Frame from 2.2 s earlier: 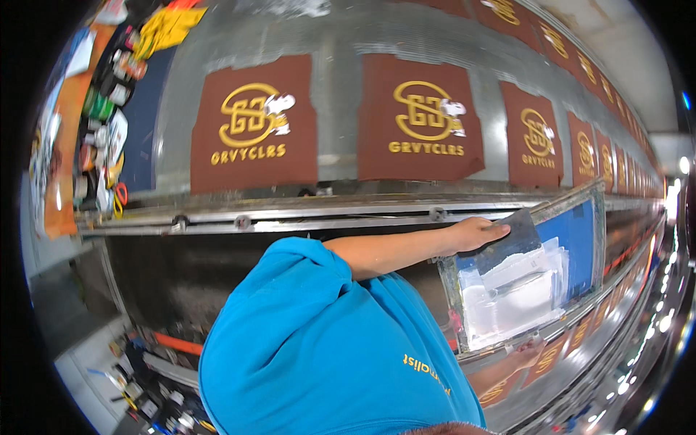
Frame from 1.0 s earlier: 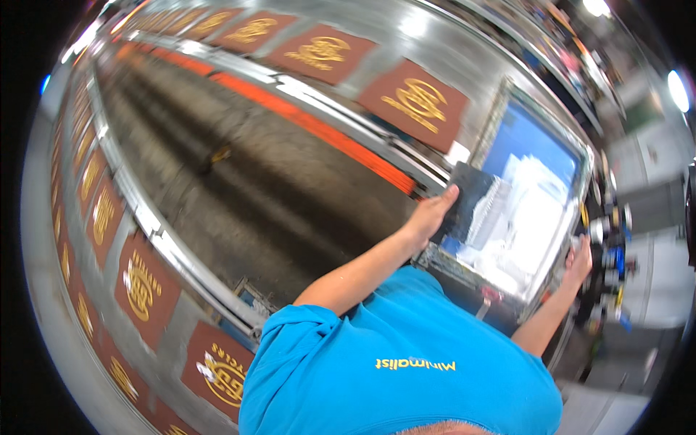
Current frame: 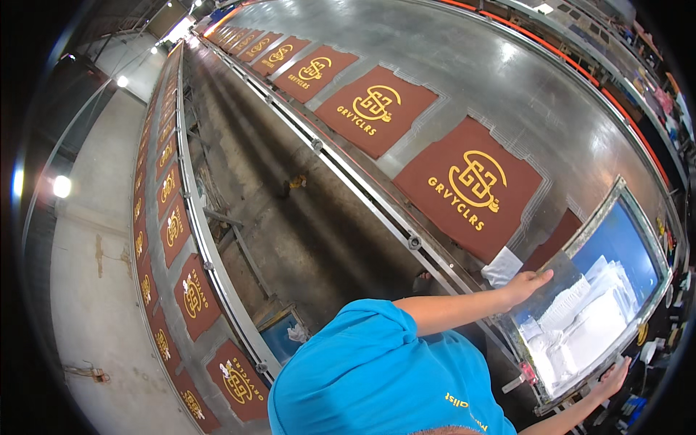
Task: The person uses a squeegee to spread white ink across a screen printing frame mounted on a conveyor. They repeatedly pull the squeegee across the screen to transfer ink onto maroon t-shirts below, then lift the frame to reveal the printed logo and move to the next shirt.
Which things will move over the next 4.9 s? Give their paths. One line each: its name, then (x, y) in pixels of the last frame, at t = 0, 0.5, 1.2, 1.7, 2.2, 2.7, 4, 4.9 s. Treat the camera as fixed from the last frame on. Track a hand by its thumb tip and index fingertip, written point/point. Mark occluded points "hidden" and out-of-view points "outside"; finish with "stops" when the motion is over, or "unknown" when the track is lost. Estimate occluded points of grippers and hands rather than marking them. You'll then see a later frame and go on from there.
blue screen printing frame: (584, 298) (585, 291) (567, 283) (567, 285) (579, 277) (579, 277) (579, 277) (580, 264)
dark gray squeegee: (552, 291) (550, 251) (543, 268) (562, 287) (595, 272) (600, 265) (571, 313) (564, 317)
left hand: (552, 273)/(545, 280) (548, 234)/(547, 243) (544, 272)/(536, 264) (555, 304)/(546, 296) (592, 269)/(593, 264) (590, 264)/(589, 254) (559, 312)/(571, 305) (545, 321)/(565, 314)
right hand: (629, 362)/(630, 356) (631, 302)/(628, 300) (603, 292)/(605, 293) (599, 292)/(602, 292) (598, 295)/(600, 295) (610, 273)/(618, 268) (584, 313)/(590, 308) (605, 293)/(606, 292)

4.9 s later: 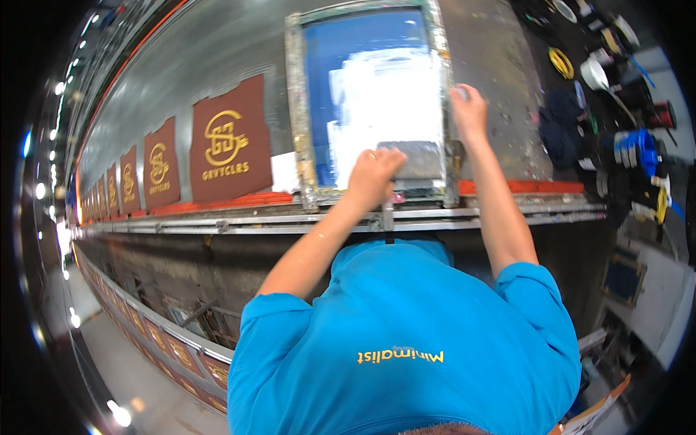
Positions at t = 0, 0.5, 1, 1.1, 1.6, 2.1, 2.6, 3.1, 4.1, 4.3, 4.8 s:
blue screen printing frame: (373, 100) (267, 122) (231, 138) (231, 138) (212, 141) (212, 141) (212, 141) (212, 141) (180, 150) (169, 159) (167, 159)
dark gray squeegee: (408, 160) (300, 171) (234, 169) (236, 148) (238, 99) (243, 164) (245, 139) (250, 183) (194, 188) (178, 192) (160, 165)
left hand: (389, 182)/(403, 158) (287, 186)/(296, 167) (224, 176)/(231, 168) (224, 156)/(232, 148) (235, 108)/(236, 104) (234, 173)/(237, 169) (235, 146)/(241, 141) (233, 190)/(245, 177) (191, 201)/(191, 185) (174, 205)/(175, 190) (155, 172)/(158, 166)
right hand: (452, 89)/(458, 87) (344, 84)/(351, 81) (279, 112)/(294, 107) (279, 115)/(294, 108) (236, 94)/(244, 82) (249, 168)/(250, 161) (252, 139)/(253, 136) (280, 111)/(294, 104) (215, 119)/(224, 114) (197, 135)/(204, 128) (181, 148)/(190, 141)

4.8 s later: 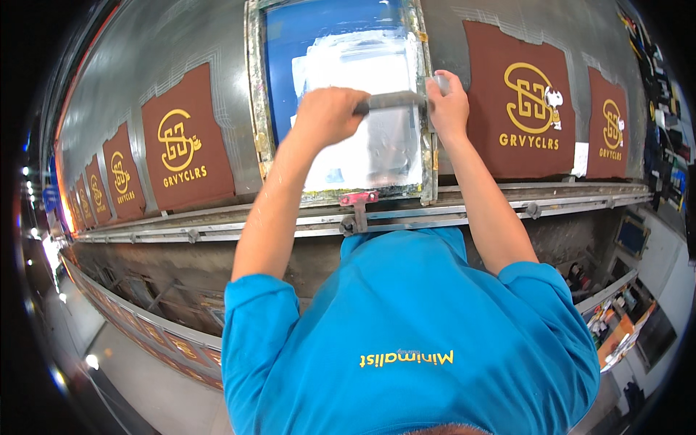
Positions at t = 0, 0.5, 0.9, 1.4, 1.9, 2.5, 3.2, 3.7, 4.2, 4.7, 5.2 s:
blue screen printing frame: (343, 96) (345, 102) (345, 102) (345, 102) (345, 102) (343, 79) (216, 129) (191, 134) (177, 147) stops
dark gray squeegee: (383, 102) (369, 44) (385, 138) (374, 65) (384, 165) (385, 91) (245, 181) (197, 163) (185, 98) (198, 178) (190, 116)
left hand: (361, 114)/(366, 104) (360, 55)/(355, 48) (368, 140)/(372, 132) (364, 77)/(360, 70) (363, 180)/(379, 157) (355, 109)/(372, 87) (235, 198)/(239, 177) (187, 173)/(192, 162) (181, 109)/(183, 99) (192, 182)/(194, 171) (188, 127)/(186, 121)
right hand: (429, 82)/(437, 75) (387, 48)/(398, 36) (395, 135)/(402, 129) (388, 73)/(394, 66) (432, 90)/(445, 80) (435, 69)/(437, 66) (283, 85)/(292, 78) (232, 108)/(241, 99) (184, 100)/(196, 80) (207, 177)/(198, 170) (197, 121)/(199, 112)

